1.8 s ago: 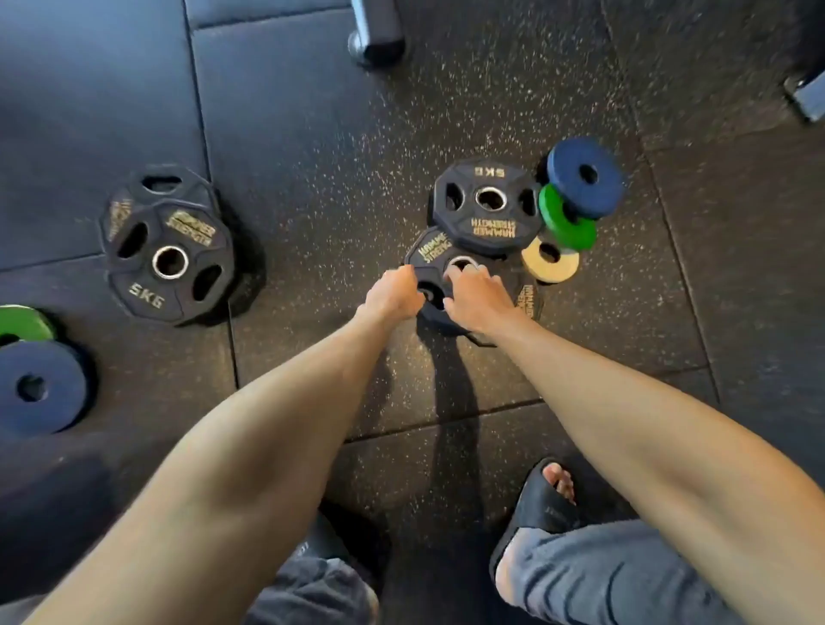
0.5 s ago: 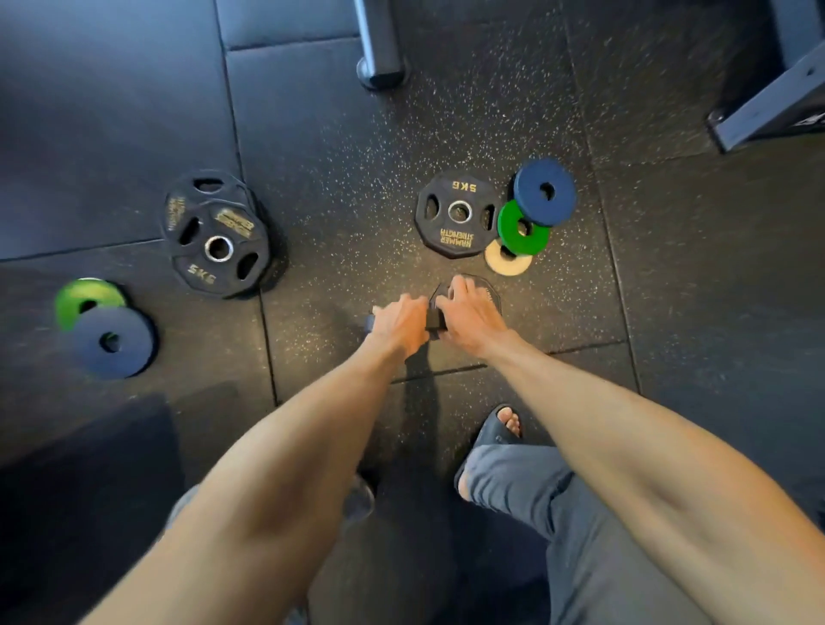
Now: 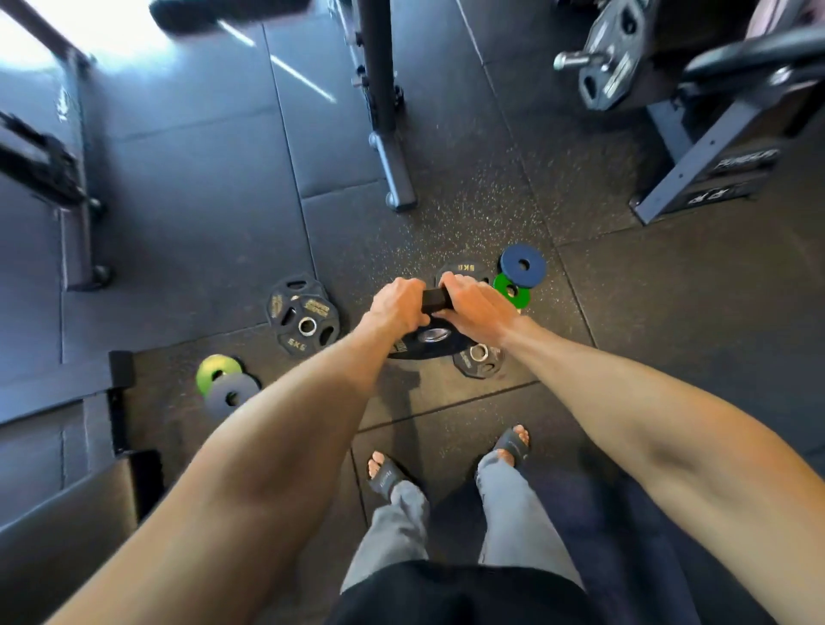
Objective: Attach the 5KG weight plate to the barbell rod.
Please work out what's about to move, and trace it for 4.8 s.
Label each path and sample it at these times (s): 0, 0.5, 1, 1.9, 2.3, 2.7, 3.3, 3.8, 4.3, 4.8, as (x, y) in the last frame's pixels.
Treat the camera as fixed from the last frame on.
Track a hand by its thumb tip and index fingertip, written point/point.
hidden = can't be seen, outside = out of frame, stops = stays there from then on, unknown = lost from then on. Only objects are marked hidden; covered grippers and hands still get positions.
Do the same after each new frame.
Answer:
black 5KG weight plate: (433, 332) (418, 160) outside outside outside outside outside outside outside outside
left hand: (425, 319)/(420, 301) (417, 74)/(406, 57) outside outside outside outside outside outside outside outside
right hand: (438, 311)/(447, 296) (425, 65)/(449, 32) outside outside outside outside outside outside outside outside

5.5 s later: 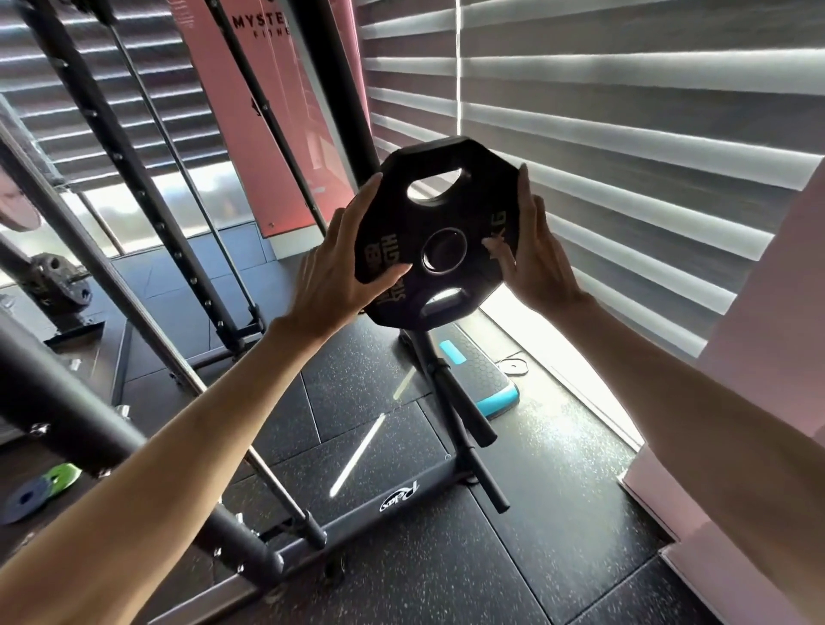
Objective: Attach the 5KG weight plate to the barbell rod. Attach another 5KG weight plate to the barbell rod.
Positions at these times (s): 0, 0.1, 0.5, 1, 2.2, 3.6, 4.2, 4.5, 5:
black 5KG weight plate: (443, 245) (443, 244) (417, 222) (392, 203) (338, 250) hidden hidden hidden hidden
left hand: (408, 264)/(369, 184) (406, 261)/(369, 181) (385, 236)/(352, 156) (366, 209)/(340, 130) outside outside outside outside outside
right hand: (488, 235)/(525, 173) (489, 234)/(527, 173) (449, 210)/(481, 155) (431, 201)/(449, 163) (52, 463)/(77, 455) outside outside outside outside

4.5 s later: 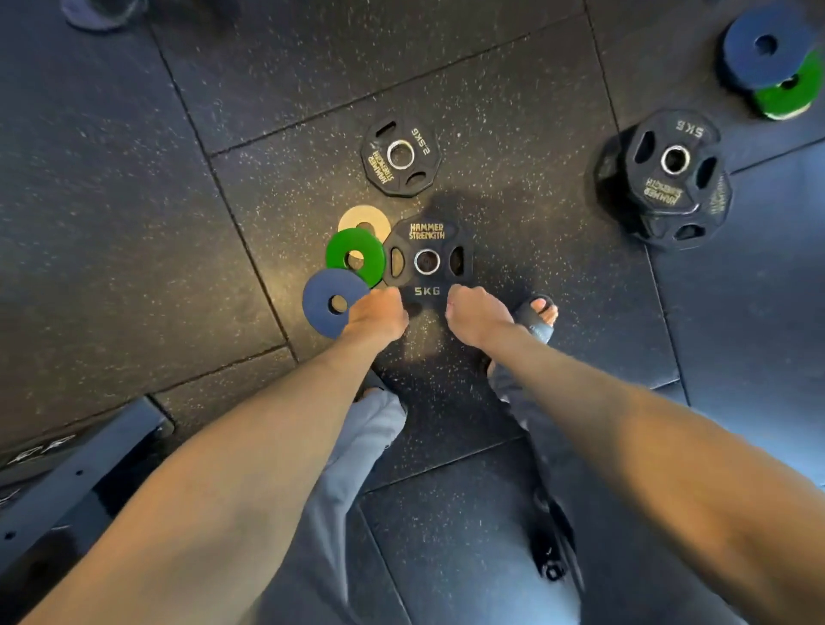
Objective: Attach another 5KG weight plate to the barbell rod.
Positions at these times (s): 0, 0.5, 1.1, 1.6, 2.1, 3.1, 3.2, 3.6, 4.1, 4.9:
black 5KG weight plate: (427, 262) (427, 260) (426, 260) (449, 263) (530, 382) outside outside outside outside outside
left hand: (399, 305)/(389, 305) (400, 268)/(388, 275) (400, 276)/(391, 284) (399, 294)/(414, 301) (423, 345)/(430, 364) outside outside outside outside outside
right hand: (455, 301)/(456, 302) (467, 260)/(481, 236) (464, 246)/(469, 231) (507, 235)/(520, 214) (713, 514)/(785, 484) outside unknown

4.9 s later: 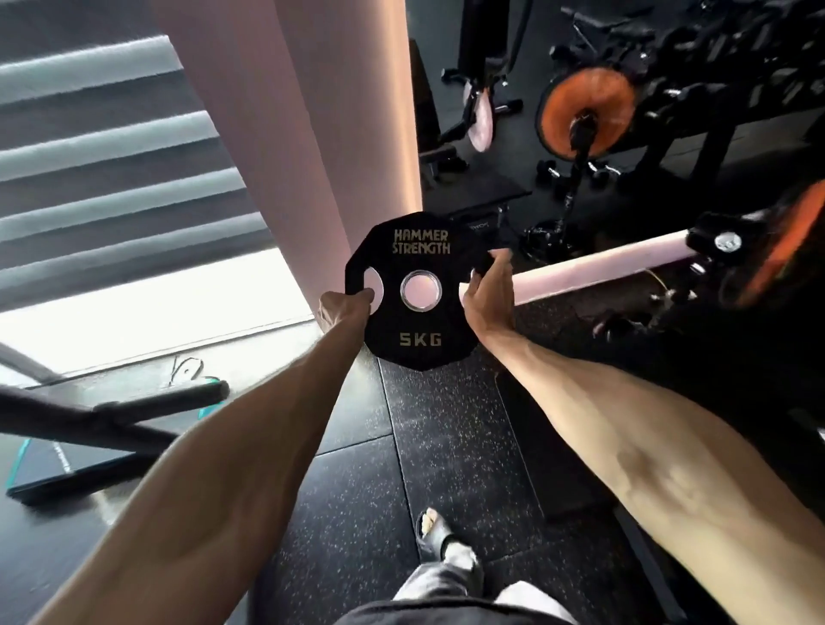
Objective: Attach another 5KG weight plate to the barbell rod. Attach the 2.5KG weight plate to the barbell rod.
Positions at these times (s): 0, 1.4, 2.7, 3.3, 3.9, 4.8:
black 5KG weight plate: (420, 291) (163, 146) outside outside outside outside
left hand: (372, 293)/(357, 299) (83, 168)/(64, 194) outside outside outside outside
right hand: (475, 271)/(485, 255) (198, 108)/(183, 87) outside outside outside outside

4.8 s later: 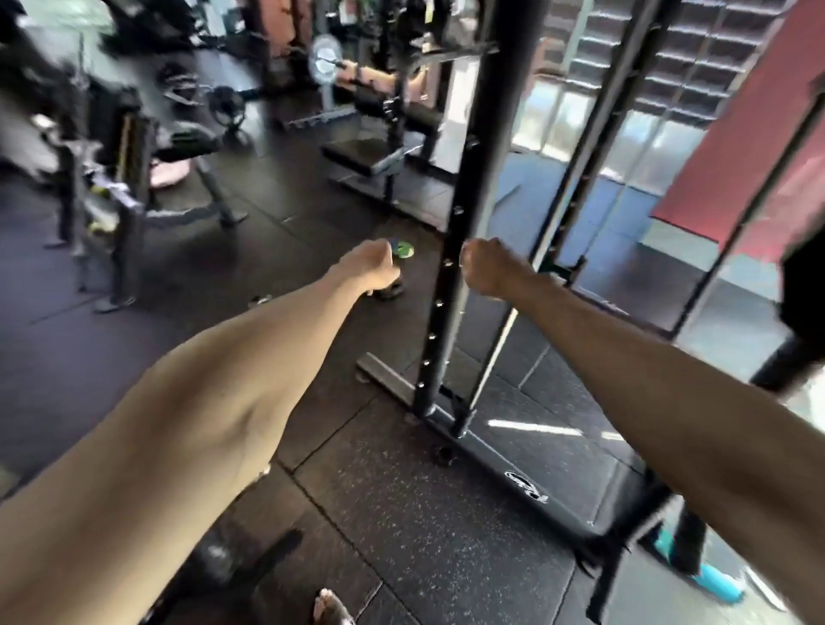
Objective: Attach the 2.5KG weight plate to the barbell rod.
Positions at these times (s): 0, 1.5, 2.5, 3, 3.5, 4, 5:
black 2.5KG weight plate: (259, 302) (259, 302) (259, 302) (263, 304) (265, 306) (271, 282) (318, 173)
left hand: (384, 272)/(376, 280) (207, 291)/(208, 299) (241, 288)/(240, 295) (249, 304)/(238, 305) (250, 305)/(241, 308) (256, 281)/(253, 288) (307, 157)/(303, 167)
right hand: (458, 267)/(453, 273) (242, 279)/(245, 286) (256, 281)/(257, 283) (274, 307)/(284, 302) (276, 309)/(285, 300) (285, 284)/(291, 275) (332, 183)/(348, 178)

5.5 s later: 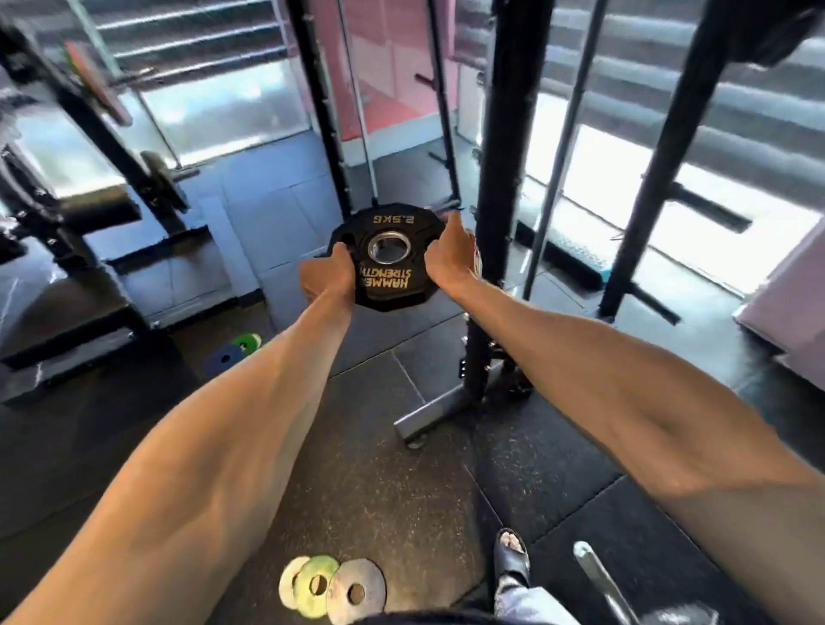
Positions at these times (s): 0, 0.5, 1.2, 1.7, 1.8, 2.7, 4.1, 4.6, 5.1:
black 2.5KG weight plate: (388, 251) (599, 233) outside outside outside outside outside (794, 15) (797, 8)
left hand: (339, 246)/(327, 263) (565, 207)/(535, 226) outside outside outside outside outside outside (738, 119)/(725, 128)
right hand: (440, 245)/(441, 221) (683, 247)/(697, 219) outside outside outside outside outside outside (755, 127)/(746, 138)

